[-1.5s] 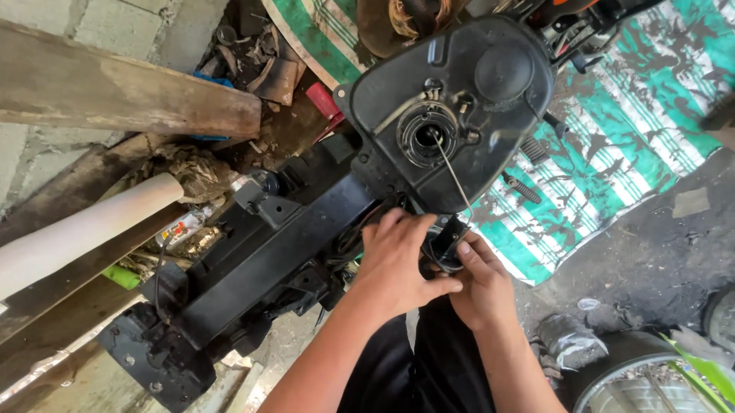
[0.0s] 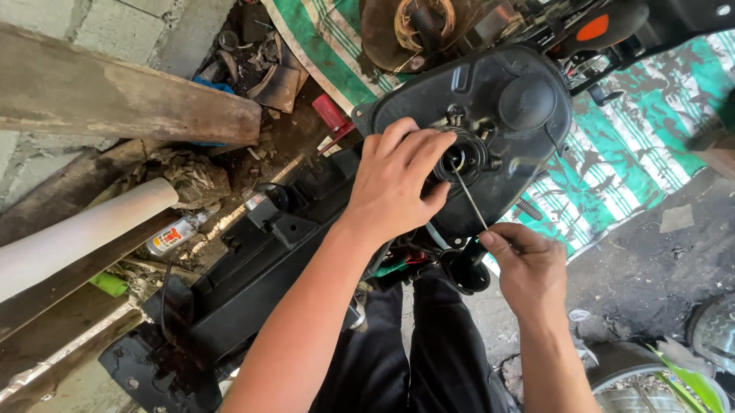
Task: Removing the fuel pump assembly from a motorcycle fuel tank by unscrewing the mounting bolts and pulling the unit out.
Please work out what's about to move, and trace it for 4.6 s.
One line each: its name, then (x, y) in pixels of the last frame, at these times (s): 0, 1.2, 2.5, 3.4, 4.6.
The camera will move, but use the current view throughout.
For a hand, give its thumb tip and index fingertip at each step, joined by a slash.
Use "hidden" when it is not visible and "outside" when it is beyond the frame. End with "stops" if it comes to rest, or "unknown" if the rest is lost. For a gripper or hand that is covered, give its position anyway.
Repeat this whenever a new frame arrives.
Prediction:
black fuel pump/sender unit with wire arm and float: (469, 264) (477, 260) (492, 250) (477, 258) (478, 252)
left hand: (445, 179)/(460, 129) (472, 202)/(471, 212) (485, 203)/(472, 215) (459, 191)/(444, 186) (432, 179)/(418, 152)

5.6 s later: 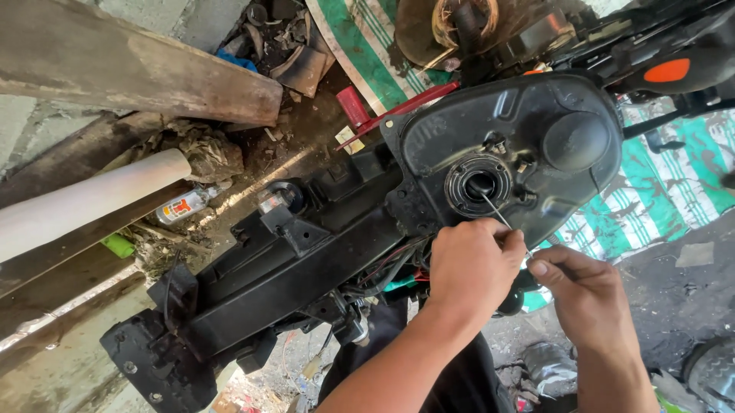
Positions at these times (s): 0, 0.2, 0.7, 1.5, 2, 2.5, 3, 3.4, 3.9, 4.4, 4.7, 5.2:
black fuel pump/sender unit with wire arm and float: (517, 288) (516, 289) (515, 291) (505, 290) (508, 286) (507, 284) (507, 285) (512, 281) (499, 283) (504, 283) (505, 279) (505, 276)
left hand: (517, 238)/(505, 245) (512, 238)/(503, 246) (510, 240)/(502, 245) (495, 222)/(487, 228) (496, 221)/(489, 224) (495, 217)/(489, 223) (495, 217)/(491, 223) (498, 217)/(492, 222) (456, 215)/(453, 195) (412, 234)/(414, 217) (450, 197)/(468, 179) (482, 169)/(466, 179)
right hand: (536, 267)/(532, 261) (533, 270)/(530, 263) (534, 273)/(525, 266) (530, 272)/(524, 267) (528, 268)/(520, 266) (530, 267)/(521, 264) (529, 270)/(520, 268) (533, 266)/(522, 262) (535, 262)/(527, 262) (539, 260)/(530, 261) (540, 255)/(530, 256) (538, 252)/(527, 251)

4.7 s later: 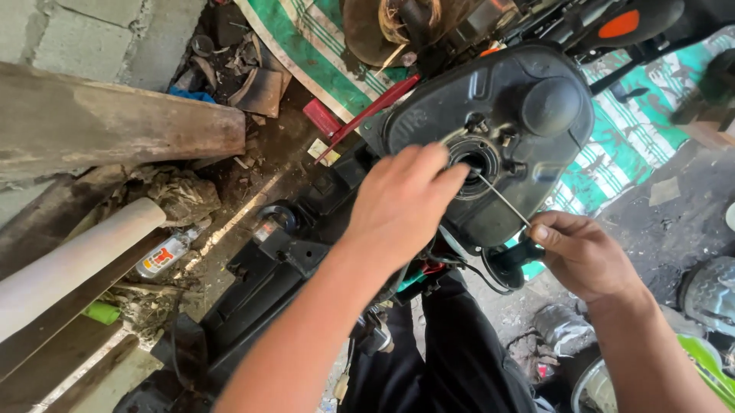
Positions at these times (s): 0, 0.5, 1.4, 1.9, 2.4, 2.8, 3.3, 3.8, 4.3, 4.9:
black fuel pump/sender unit with wire arm and float: (511, 259) (512, 257) (516, 257) (513, 257) (507, 259) (505, 266) (497, 270) stops
left hand: (445, 187)/(460, 166) (471, 154)/(456, 167) (486, 165)/(471, 177) (490, 169)/(474, 180) (490, 168)/(473, 180) (466, 136)/(471, 133) (490, 266)/(473, 245) (489, 294)/(475, 253) (484, 290)/(481, 252) (470, 300)/(465, 253)
right hand: (541, 229)/(532, 232) (539, 226)/(528, 228) (540, 229)/(530, 231) (535, 230)/(524, 230) (532, 232)/(521, 231) (529, 239)/(519, 243) (521, 244)/(510, 248) (522, 242)/(512, 245) (523, 251)/(512, 240) (514, 244)/(511, 237)

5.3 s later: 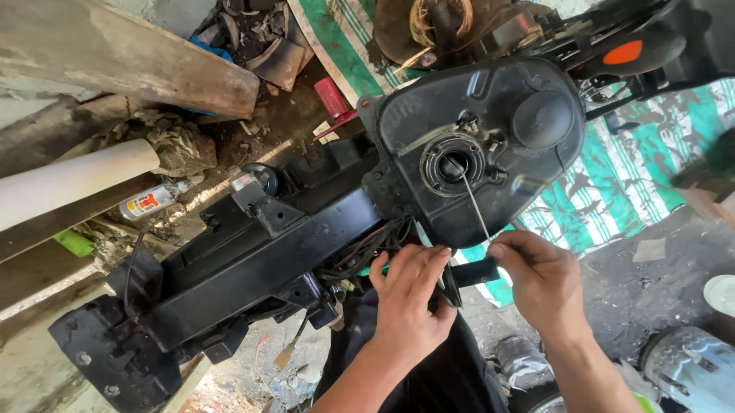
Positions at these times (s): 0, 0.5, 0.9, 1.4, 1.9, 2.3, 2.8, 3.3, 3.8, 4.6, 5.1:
left hand: (441, 297)/(449, 252) (438, 297)/(448, 255) (465, 316)/(444, 258) (462, 307)/(444, 261) (459, 308)/(449, 262) (458, 306)/(450, 262) (454, 308)/(445, 264) (454, 304)/(444, 262) (453, 305)/(444, 261) (455, 313)/(450, 261) (454, 312)/(449, 260)
right hand: (496, 252)/(494, 244) (497, 250)/(499, 241) (497, 250)/(503, 244) (501, 252)/(497, 240) (481, 200)/(484, 189) (468, 186)/(472, 186) (468, 189)/(471, 190) (467, 189)/(471, 189) (470, 191)/(473, 189) (478, 197)/(482, 197) (475, 196)/(477, 194)

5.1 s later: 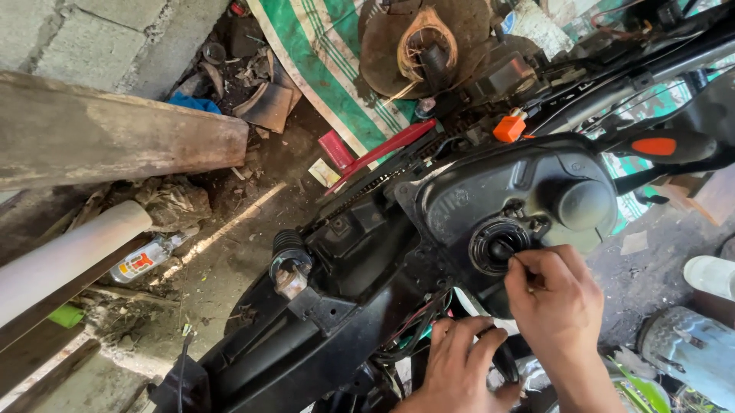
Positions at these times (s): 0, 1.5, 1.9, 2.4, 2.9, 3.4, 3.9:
black fuel pump/sender unit with wire arm and float: (516, 348) (517, 339) (521, 339) (524, 345) (524, 345) (528, 347) (530, 365)
left hand: (514, 382)/(504, 334) (515, 373)/(503, 329) (517, 369)/(504, 330) (520, 375)/(510, 335) (513, 378)/(508, 341) (516, 385)/(511, 348) (519, 384)/(507, 351)
right hand: (519, 267)/(521, 266) (510, 266)/(518, 249) (522, 267)/(528, 250) (515, 265)/(527, 245) (528, 270)/(542, 251) (544, 275)/(567, 267) (546, 284)/(575, 277)

